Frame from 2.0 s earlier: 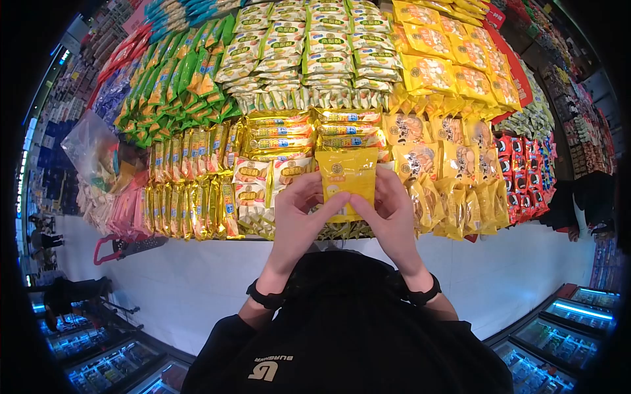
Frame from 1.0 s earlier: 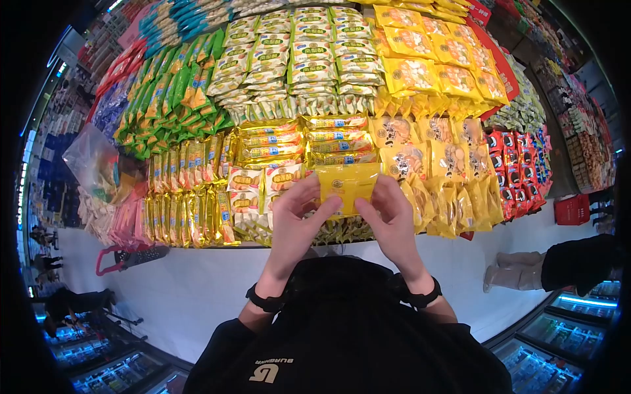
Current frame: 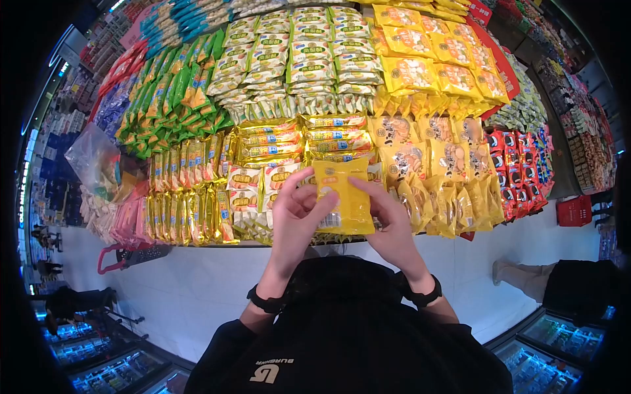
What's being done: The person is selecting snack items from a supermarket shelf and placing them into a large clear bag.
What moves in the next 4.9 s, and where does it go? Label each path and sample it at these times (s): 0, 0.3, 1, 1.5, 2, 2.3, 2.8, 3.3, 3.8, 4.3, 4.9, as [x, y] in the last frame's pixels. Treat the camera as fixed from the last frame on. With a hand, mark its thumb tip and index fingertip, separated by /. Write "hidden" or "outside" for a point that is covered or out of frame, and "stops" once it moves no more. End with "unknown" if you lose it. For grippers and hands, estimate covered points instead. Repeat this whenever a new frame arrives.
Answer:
small bright yellow packet of mini biscuit balls: [343, 197] [339, 196] [349, 185] [340, 192] [334, 186] [335, 185] [327, 175] [341, 179] [341, 186] [337, 184] [300, 220]
left hand: [331, 199]/[317, 169] [323, 192]/[306, 161] [311, 187]/[325, 188] [304, 183]/[320, 178] [328, 197]/[312, 186] [326, 195]/[309, 174] [326, 194]/[316, 176] [330, 195]/[315, 170] [331, 201]/[323, 178] [331, 205]/[319, 181] [294, 251]/[287, 224]
right hand: [354, 217]/[352, 178] [339, 219]/[347, 174] [347, 198]/[353, 207] [349, 199]/[346, 187] [346, 201]/[344, 194] [345, 204]/[349, 185] [332, 211]/[337, 179] [348, 198]/[355, 167] [344, 200]/[352, 172] [347, 198]/[351, 168] [304, 210]/[273, 202]

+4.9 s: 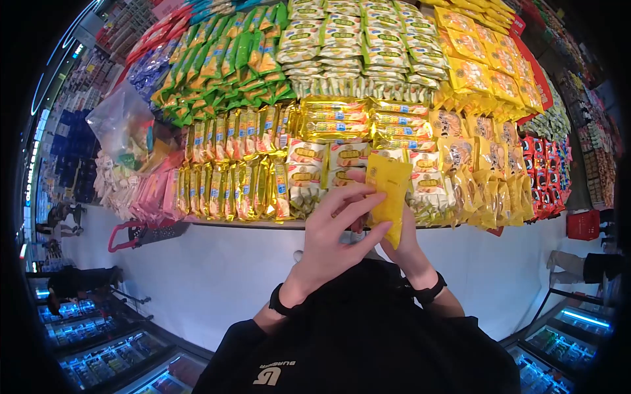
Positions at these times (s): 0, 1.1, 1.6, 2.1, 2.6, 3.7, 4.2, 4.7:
small bright yellow packet of mini biscuit balls: [387, 195] [209, 247] [207, 206] [203, 196] [103, 145] [96, 109] [121, 117] [133, 115]
large clear zip bag of snacks: [130, 130] [130, 130] [130, 130] [130, 130] [130, 130] [127, 137] [122, 142] [119, 143]
left hand: [379, 225]/[379, 197] [210, 265]/[203, 249] [199, 218]/[199, 215] [184, 207]/[181, 204] [89, 170]/[85, 164] [92, 134]/[91, 127] [90, 136]/[87, 127] [87, 136]/[86, 127]
right hand: [391, 186]/[354, 176] [207, 253]/[211, 236] [198, 216]/[204, 201] [197, 206]/[206, 189] [108, 156]/[98, 137] [99, 113]/[97, 99] [117, 112]/[116, 104] [131, 111]/[133, 106]

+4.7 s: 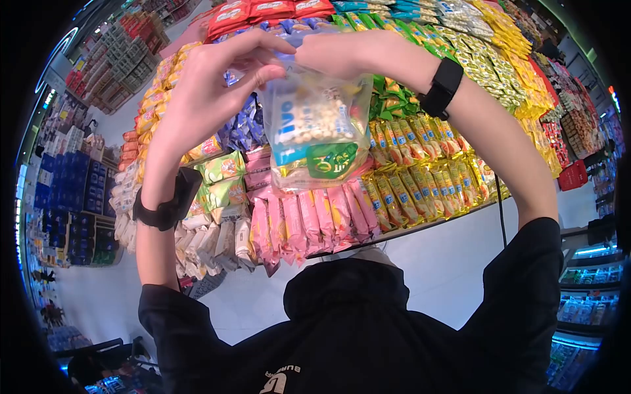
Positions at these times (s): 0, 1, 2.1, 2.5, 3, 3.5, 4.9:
small bright yellow packet of mini biscuit balls: [323, 87] [328, 91] [343, 90] [328, 85] [327, 86] [324, 84] [544, 92]
large clear zip bag of snacks: [317, 122] [311, 117] [318, 112] [312, 109] [311, 114] [307, 121] [528, 106]
left hand: [283, 73]/[285, 52] [224, 94]/[228, 81] [199, 76]/[215, 62] [246, 114]/[242, 99] [268, 107]/[267, 104] [250, 105]/[250, 102] [526, 84]/[522, 78]
right hand: [322, 79]/[315, 75] [354, 66]/[382, 70] [396, 47]/[402, 50] [400, 71]/[401, 47] [345, 99]/[345, 85] [355, 101]/[350, 97] [551, 98]/[543, 96]

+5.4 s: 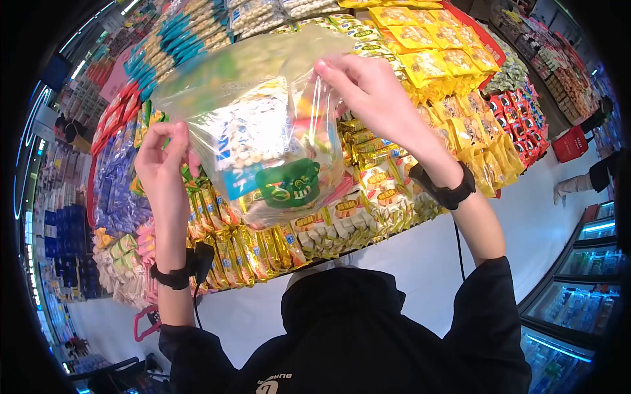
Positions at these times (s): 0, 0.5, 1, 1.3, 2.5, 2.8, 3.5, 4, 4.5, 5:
golden yellow packet of round crackers with black lettering: [471, 133] [471, 133] [471, 133] [471, 133] [471, 133] [471, 133] [465, 129] [471, 129] [452, 130] [433, 148]
left hand: [182, 123]/[185, 132] [184, 117]/[188, 120] [204, 172]/[188, 155] [232, 224]/[219, 209] [438, 177]/[432, 176] [432, 171]/[427, 172] [431, 186]/[425, 182] [432, 187]/[425, 181] [447, 167]/[436, 150] [425, 166]/[420, 156]
right hand: [319, 67]/[325, 89] [302, 69]/[310, 69] [315, 123]/[328, 98] [336, 183]/[342, 154] [480, 199]/[482, 192] [498, 188]/[500, 180] [472, 138]/[459, 117] [469, 120]/[475, 114] [461, 110]/[467, 107] [445, 165]/[431, 147]

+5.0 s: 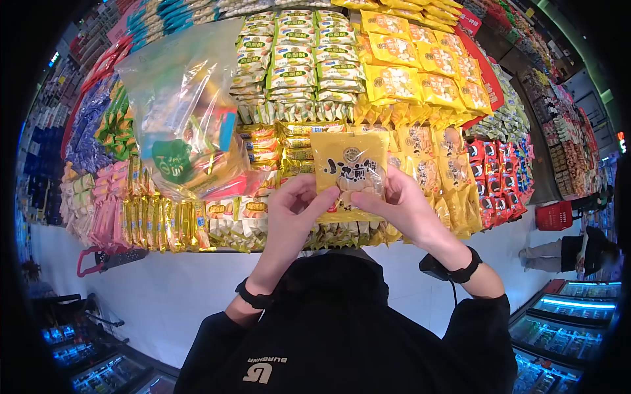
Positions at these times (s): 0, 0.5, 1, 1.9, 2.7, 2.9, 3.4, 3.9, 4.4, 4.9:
golden yellow packet of round crackers with black lettering: [351, 175] [334, 172] [334, 168] [343, 168] [333, 173] [331, 186] [320, 170] [355, 172] [342, 184] [335, 205]
left hand: [332, 192]/[333, 180] [309, 186]/[313, 183] [306, 174]/[311, 183] [312, 193]/[318, 197] [316, 195]/[314, 183] [320, 196]/[316, 177] [317, 195]/[310, 176] [336, 219]/[340, 193] [331, 203]/[323, 184] [321, 207]/[317, 192]
right hand: [353, 198]/[348, 173] [351, 199]/[347, 174] [360, 188]/[346, 178] [360, 185]/[350, 175] [346, 196]/[343, 180] [344, 195]/[342, 179] [343, 196]/[357, 164] [354, 195]/[354, 169] [349, 196]/[351, 172] [342, 210]/[339, 189]

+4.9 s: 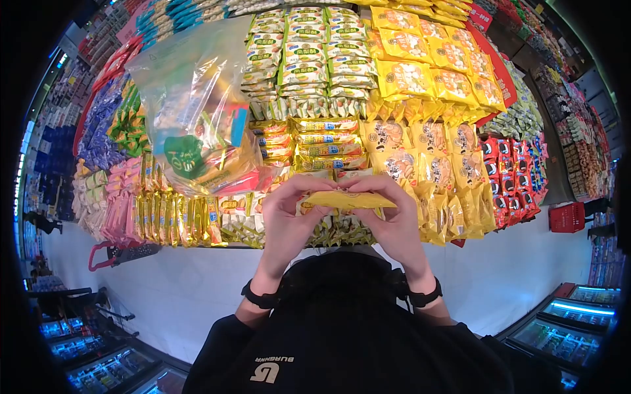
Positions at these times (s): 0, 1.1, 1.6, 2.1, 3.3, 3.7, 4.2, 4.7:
golden yellow packet of round crackers with black lettering: [347, 201] [364, 168] [357, 174] [354, 160] [358, 160] [350, 175] [349, 176] [338, 169]
left hand: [333, 203]/[329, 188] [360, 212]/[359, 184] [340, 193]/[326, 165] [316, 178]/[326, 183] [324, 183]/[328, 186] [340, 193]/[335, 173] [341, 195]/[337, 176] [338, 191]/[328, 172]
right hand: [353, 206]/[351, 185] [359, 192]/[366, 160] [366, 186]/[371, 159] [367, 189]/[376, 171] [372, 188]/[375, 175] [363, 201]/[368, 181] [362, 203]/[371, 173] [361, 199]/[380, 162]

